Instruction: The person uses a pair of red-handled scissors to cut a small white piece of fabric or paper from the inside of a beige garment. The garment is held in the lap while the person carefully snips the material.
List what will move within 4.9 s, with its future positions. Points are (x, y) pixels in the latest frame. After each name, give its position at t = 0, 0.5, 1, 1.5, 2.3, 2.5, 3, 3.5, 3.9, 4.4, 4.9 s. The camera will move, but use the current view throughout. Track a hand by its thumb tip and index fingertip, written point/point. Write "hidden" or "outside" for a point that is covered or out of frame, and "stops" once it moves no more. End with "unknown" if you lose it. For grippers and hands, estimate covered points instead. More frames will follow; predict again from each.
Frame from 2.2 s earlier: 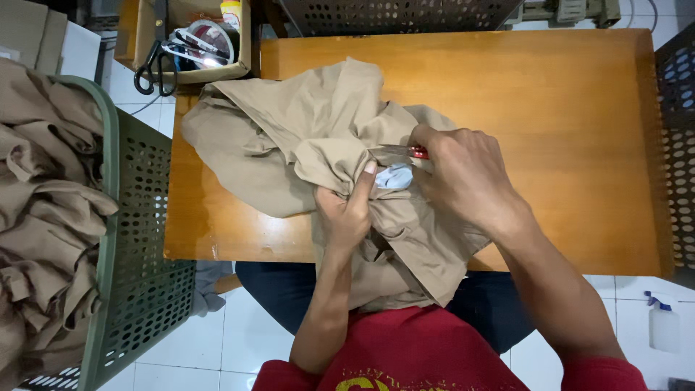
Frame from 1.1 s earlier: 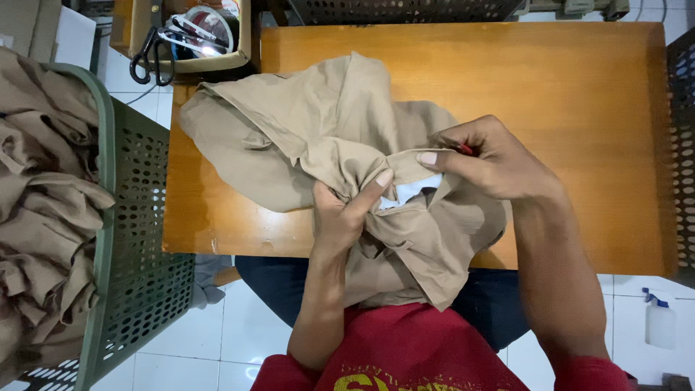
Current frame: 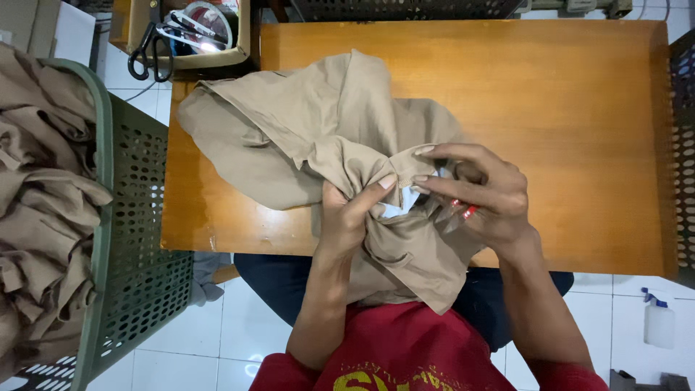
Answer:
red-handled thread snips: (458, 211) (459, 225) (452, 208) (447, 203) (452, 211) (452, 211) (450, 211) (452, 213) (468, 212) (475, 216) (533, 263)
left hand: (398, 184)/(383, 168) (400, 177)/(385, 159) (399, 178)/(381, 157) (408, 186)/(392, 163) (412, 190)/(402, 175) (409, 185)/(401, 173) (409, 189)/(401, 173) (409, 189)/(401, 176) (413, 191)/(402, 172) (404, 185)/(387, 165) (414, 184)/(409, 175)
right hand: (428, 184)/(416, 185) (434, 200)/(427, 193) (460, 214)/(453, 178) (445, 199)/(449, 186) (442, 205)/(445, 194) (438, 206)/(442, 195) (442, 204)/(440, 195) (442, 207)/(441, 198) (437, 199)/(445, 175) (449, 196)/(440, 199) (488, 279)/(497, 272)

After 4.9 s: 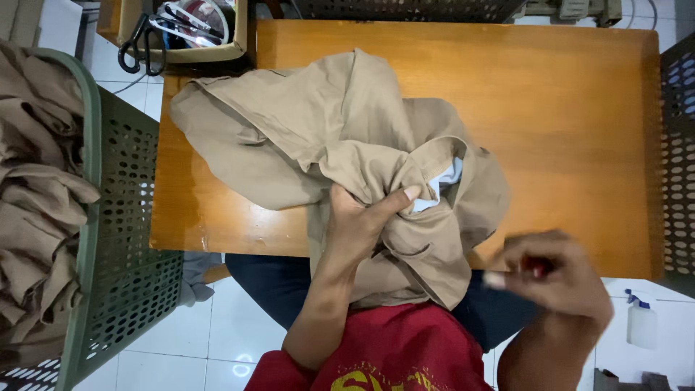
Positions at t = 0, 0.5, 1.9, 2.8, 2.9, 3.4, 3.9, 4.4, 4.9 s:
red-handled thread snips: (532, 267) (461, 235) (448, 226) (469, 215) (461, 219) (484, 215) (484, 216) stops
left hand: (417, 187)/(411, 178) (429, 206)/(409, 174) (425, 201)/(404, 175) (426, 188)/(402, 156) (426, 187)/(403, 157) (434, 199)/(419, 171) (433, 197)/(416, 172) (424, 194)/(403, 167) (426, 192)/(408, 170)
right hand: (487, 283)/(495, 276) (441, 196)/(445, 190) (446, 187)/(444, 183) (446, 180)/(444, 175) (447, 182)/(445, 179) (462, 179)/(459, 177) (463, 184)/(462, 185) (465, 184)/(465, 189) (472, 187)/(469, 189)

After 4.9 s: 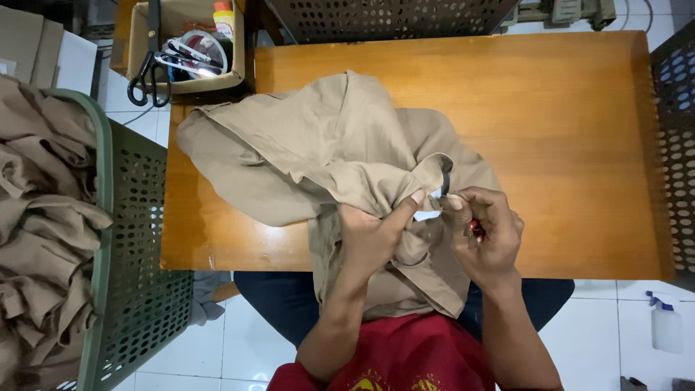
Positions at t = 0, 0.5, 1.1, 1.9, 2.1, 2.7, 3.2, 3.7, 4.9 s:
red-handled thread snips: (475, 228) (473, 232) (453, 215) (465, 229) (462, 226) (454, 238) (478, 204) (474, 220) (467, 230)
left hand: (417, 203)/(399, 182) (416, 197)/(397, 191) (418, 199)/(418, 203) (419, 211)/(412, 207) (422, 215)/(413, 196) (407, 211)/(403, 195) (422, 216)/(409, 190) (421, 203)/(405, 185) (412, 213)/(404, 211)
right hand: (460, 196)/(457, 198) (468, 230)/(464, 203) (452, 217)/(454, 204) (452, 220)/(458, 204) (437, 205)/(454, 186) (432, 224)/(426, 205) (450, 187)/(443, 195) (432, 204)/(446, 185) (447, 202)/(441, 202)

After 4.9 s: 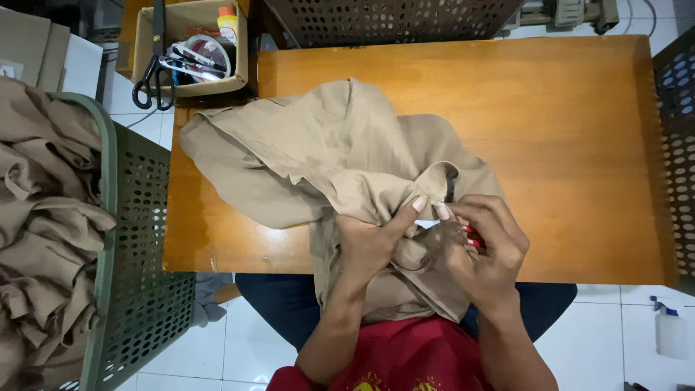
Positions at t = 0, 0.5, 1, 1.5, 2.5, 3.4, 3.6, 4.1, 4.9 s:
red-handled thread snips: (467, 234) (478, 216) (453, 216) (447, 213) (444, 213) (445, 212) (445, 211) (442, 210) (445, 223)
left hand: (412, 216)/(405, 214) (415, 216)/(407, 212) (423, 197)/(424, 215) (419, 195)/(414, 220) (425, 207)/(421, 216) (417, 202)/(410, 199) (423, 210)/(416, 203) (421, 211)/(414, 202) (414, 203)/(410, 207)
right hand: (447, 205)/(441, 206) (439, 200)/(470, 174) (455, 221)/(456, 206) (447, 217)/(451, 202) (448, 213)/(446, 200) (443, 211)/(442, 202) (447, 210)/(445, 199) (445, 208)/(445, 200) (442, 221)/(447, 206)

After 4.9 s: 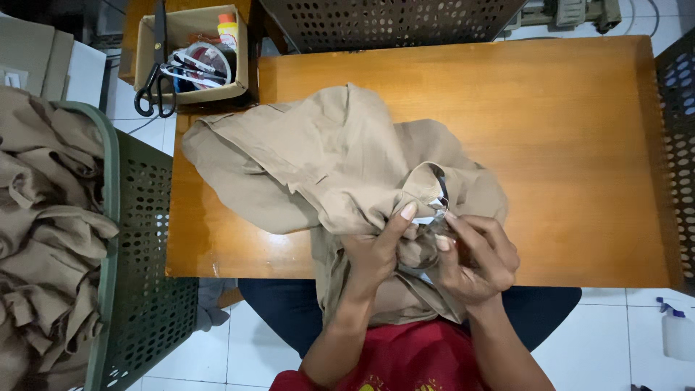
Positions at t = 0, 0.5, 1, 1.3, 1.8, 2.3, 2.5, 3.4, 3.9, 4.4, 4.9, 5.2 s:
red-handled thread snips: (446, 229) (483, 227) (504, 313) (490, 236) (463, 231) (478, 216) (476, 215) (452, 224) (449, 212) (447, 210) (454, 222) (464, 228)
left hand: (415, 209)/(411, 213) (414, 202)/(407, 205) (388, 185)/(383, 178) (407, 201)/(387, 179) (409, 215)/(389, 190) (437, 217)/(410, 188) (430, 213)/(405, 191) (436, 211)/(397, 187) (439, 209)/(400, 192) (444, 208)/(405, 191) (429, 216)/(394, 189) (424, 214)/(391, 188)
right hand: (443, 228)/(448, 213) (447, 200)/(449, 208) (482, 354)/(496, 331) (437, 218)/(454, 198) (438, 200)/(435, 199) (442, 197)/(443, 207) (443, 198)/(442, 208) (460, 227)/(449, 209) (455, 214)/(451, 199) (452, 210)/(448, 198) (461, 212)/(451, 200) (429, 205)/(435, 223)

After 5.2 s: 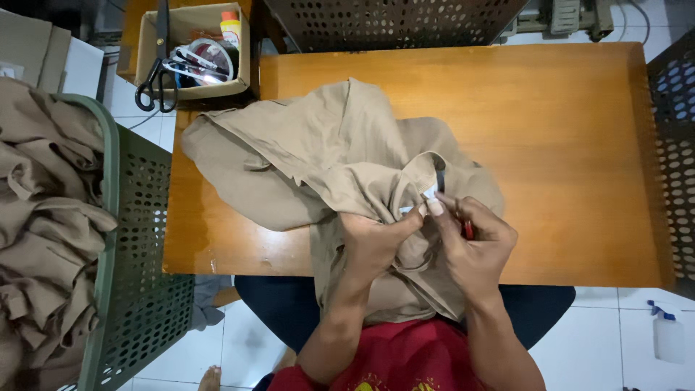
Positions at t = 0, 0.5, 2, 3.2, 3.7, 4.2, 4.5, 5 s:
beige garment: (353, 187) (347, 184) (349, 183) (351, 185) (352, 188) (351, 187) (346, 183) (339, 174)
red-handled thread snips: (465, 224) (499, 314) (486, 266) (457, 209) (450, 222) (461, 220) (504, 277) (554, 304)
left hand: (425, 211)/(392, 185) (400, 195)/(379, 171) (400, 202)/(381, 174) (414, 211)/(404, 179) (416, 213)/(406, 180) (416, 223)/(392, 188) (402, 198)/(388, 191) (391, 187)/(384, 159)
right hand: (430, 201)/(436, 218) (482, 350)/(483, 332) (456, 272)/(456, 279) (415, 197)/(416, 203) (417, 196)/(422, 192) (437, 189)/(436, 189) (475, 282)/(502, 299) (517, 318)/(523, 306)

